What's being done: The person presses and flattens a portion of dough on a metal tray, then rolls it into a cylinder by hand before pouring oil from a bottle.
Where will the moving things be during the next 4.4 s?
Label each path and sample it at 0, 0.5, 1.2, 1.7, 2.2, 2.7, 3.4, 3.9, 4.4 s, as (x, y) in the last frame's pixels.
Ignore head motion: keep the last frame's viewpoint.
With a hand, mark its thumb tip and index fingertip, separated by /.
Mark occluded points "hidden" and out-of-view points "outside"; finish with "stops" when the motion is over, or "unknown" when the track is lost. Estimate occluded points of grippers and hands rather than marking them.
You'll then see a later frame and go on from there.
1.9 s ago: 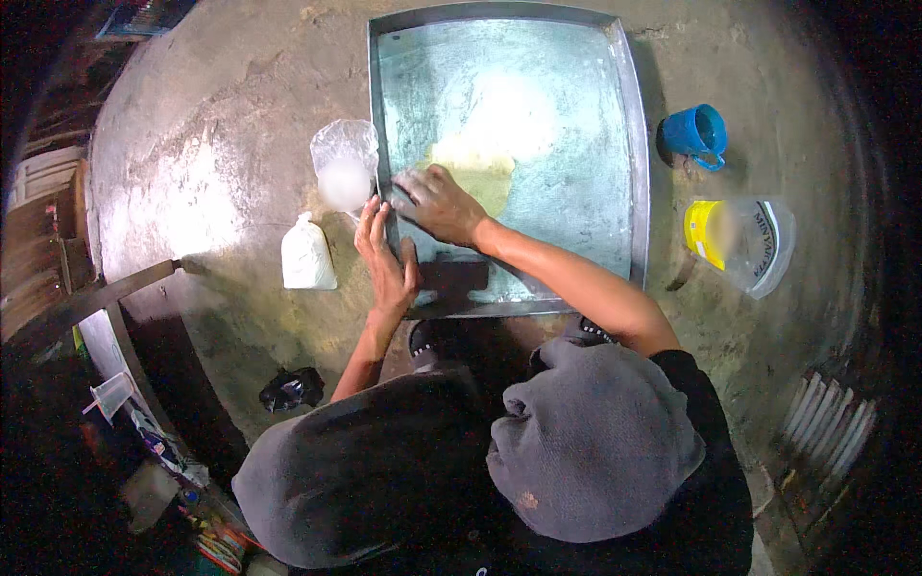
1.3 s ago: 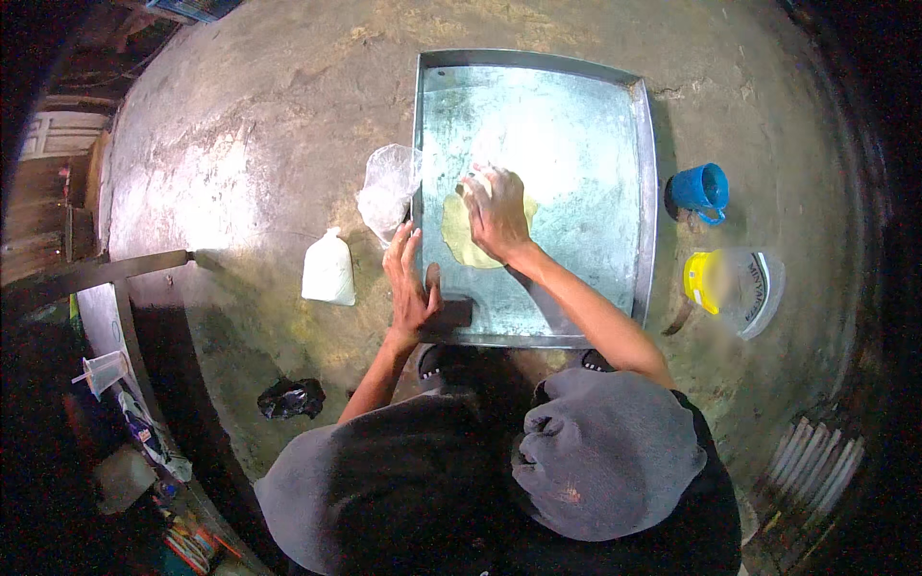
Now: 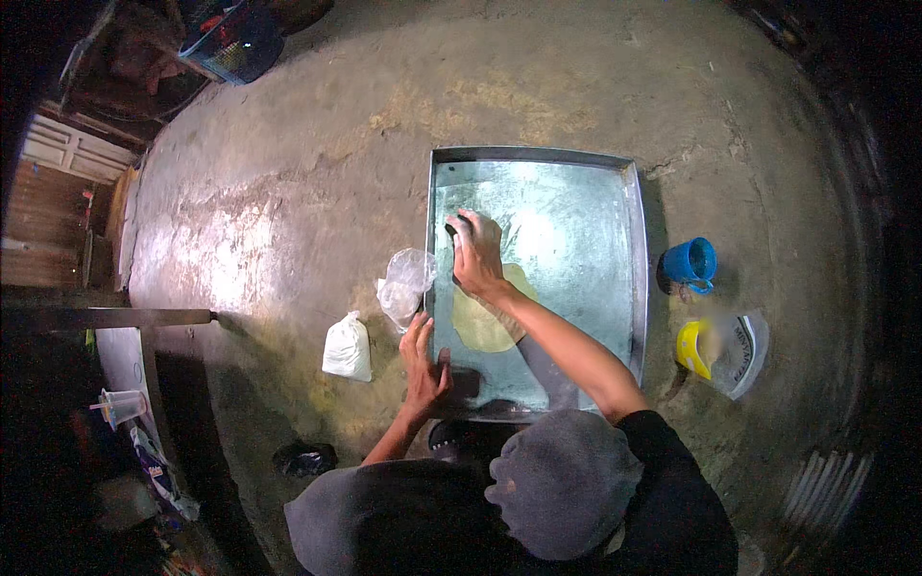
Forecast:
left hand: (444, 352)/(429, 321) (442, 354)/(427, 323) (458, 352)/(458, 329) (504, 345)/(498, 308) (485, 295)/(468, 254) (499, 285)/(500, 252) (482, 275)/(475, 259) (479, 273)/(476, 261) (477, 292)/(482, 272)
right hand: (458, 246)/(451, 218) (448, 252)/(436, 225) (506, 304)/(503, 279) (563, 369)/(561, 349) (556, 367)/(554, 350) (547, 350)/(544, 332) (503, 286)/(493, 258) (498, 284)/(498, 268) (495, 287)/(488, 270)

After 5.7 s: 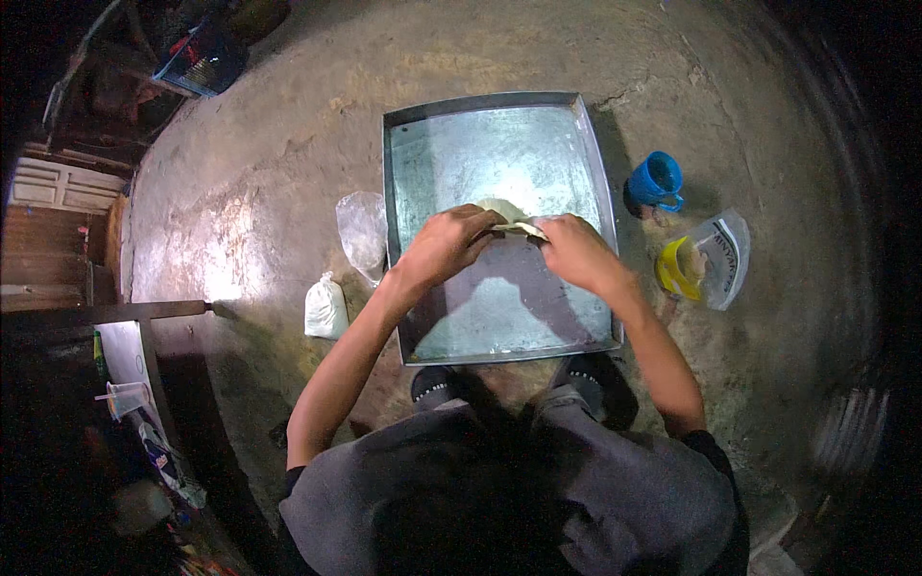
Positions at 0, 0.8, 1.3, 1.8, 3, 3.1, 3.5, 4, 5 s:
left hand: (491, 243)/(499, 225) (443, 290)/(447, 266) (450, 286)/(451, 282) (491, 236)/(494, 230) (446, 297)/(439, 269) (448, 296)/(443, 267) (470, 341)/(474, 325) (481, 214)/(481, 191) (504, 220)/(507, 204)
right hand: (545, 251)/(535, 237) (542, 315)/(543, 286) (545, 310)/(543, 291) (542, 295)/(540, 279) (510, 213)/(501, 190) (511, 213)/(503, 192) (510, 211)/(503, 190) (512, 199)/(513, 188) (521, 220)/(519, 201)

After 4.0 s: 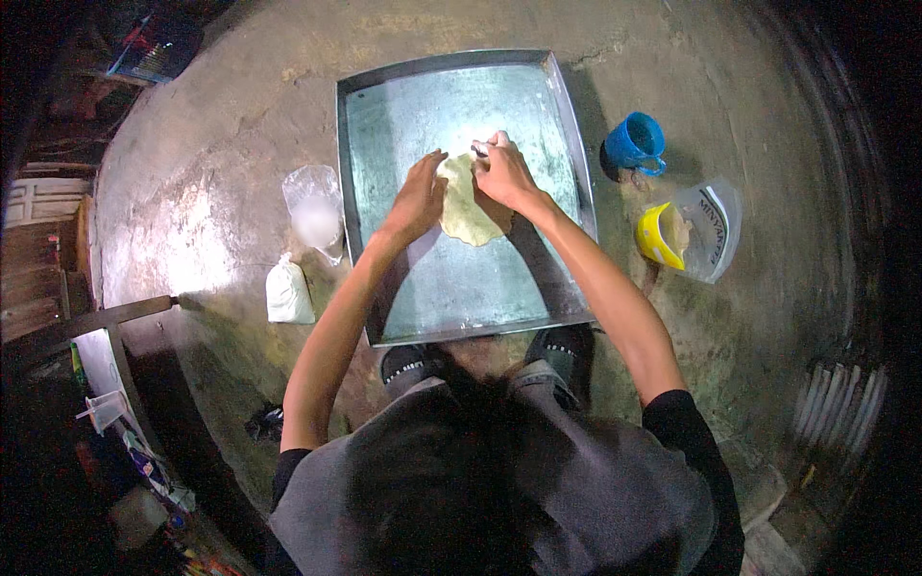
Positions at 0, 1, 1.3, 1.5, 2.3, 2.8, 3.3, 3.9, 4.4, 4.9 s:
pale yellow dough: (468, 200) (474, 210) (471, 221) (478, 226) (471, 264) (465, 251) (474, 258) (460, 217) (458, 225) (469, 268)
left hand: (444, 181)/(442, 158) (468, 187)/(471, 170) (462, 225)/(464, 212) (469, 194)/(469, 169) (470, 286)/(467, 245) (392, 287)/(360, 260) (389, 283)/(356, 258) stops
right hand: (476, 165)/(478, 153) (487, 187)/(484, 167) (490, 223)/(487, 205) (487, 195)/(484, 170) (475, 265)/(471, 231) (425, 213)/(437, 168) (440, 303)/(441, 256) (425, 179)/(439, 138) (423, 190)/(440, 150) (429, 277)/(429, 228)

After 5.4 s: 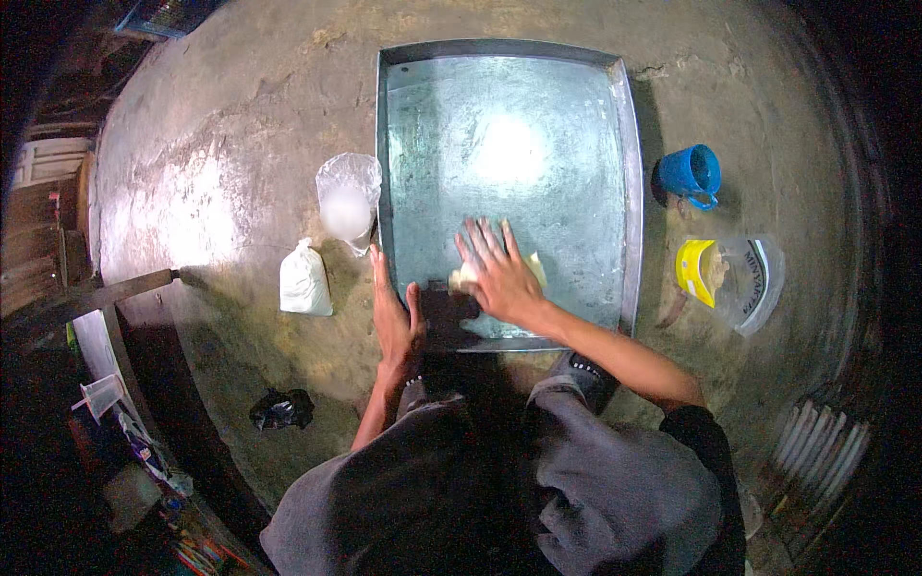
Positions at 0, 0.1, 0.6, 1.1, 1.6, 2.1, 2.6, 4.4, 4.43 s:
pale yellow dough: (497, 275) (498, 288) (488, 268) (493, 259) (495, 263) (510, 255) (495, 271) (513, 241) (512, 240)
right hand: (457, 282)/(457, 233) (459, 306)/(455, 256) (456, 266)/(459, 215) (470, 219)/(479, 174) (511, 286)/(509, 241) (509, 279)/(509, 247) (509, 284)/(505, 254) (505, 212)/(496, 231) (504, 211)/(497, 230)

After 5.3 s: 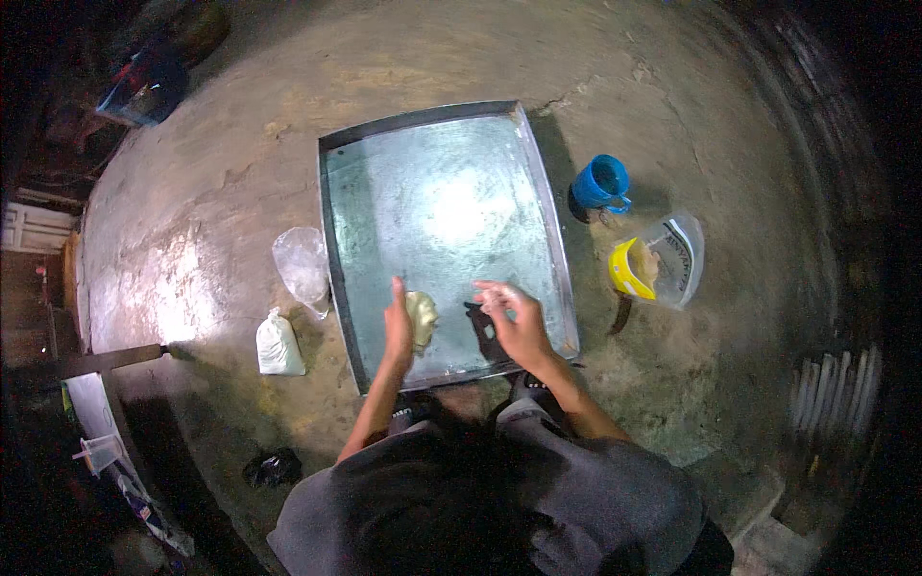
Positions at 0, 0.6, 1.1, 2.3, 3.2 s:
pale yellow dough: (419, 318) (394, 310) (384, 320) (393, 317) (395, 316)
clear and yellow oil pouch: (657, 262) (657, 262) (639, 266) (540, 269) (535, 266)
left hand: (393, 280)/(424, 307) (411, 301)/(395, 300) (402, 310)/(390, 313) (412, 309)/(400, 311) (413, 308)/(400, 310)
right hand: (486, 295)/(477, 286) (650, 303)/(666, 296) (680, 277)/(677, 272) (572, 241)/(570, 236) (564, 240)/(562, 234)

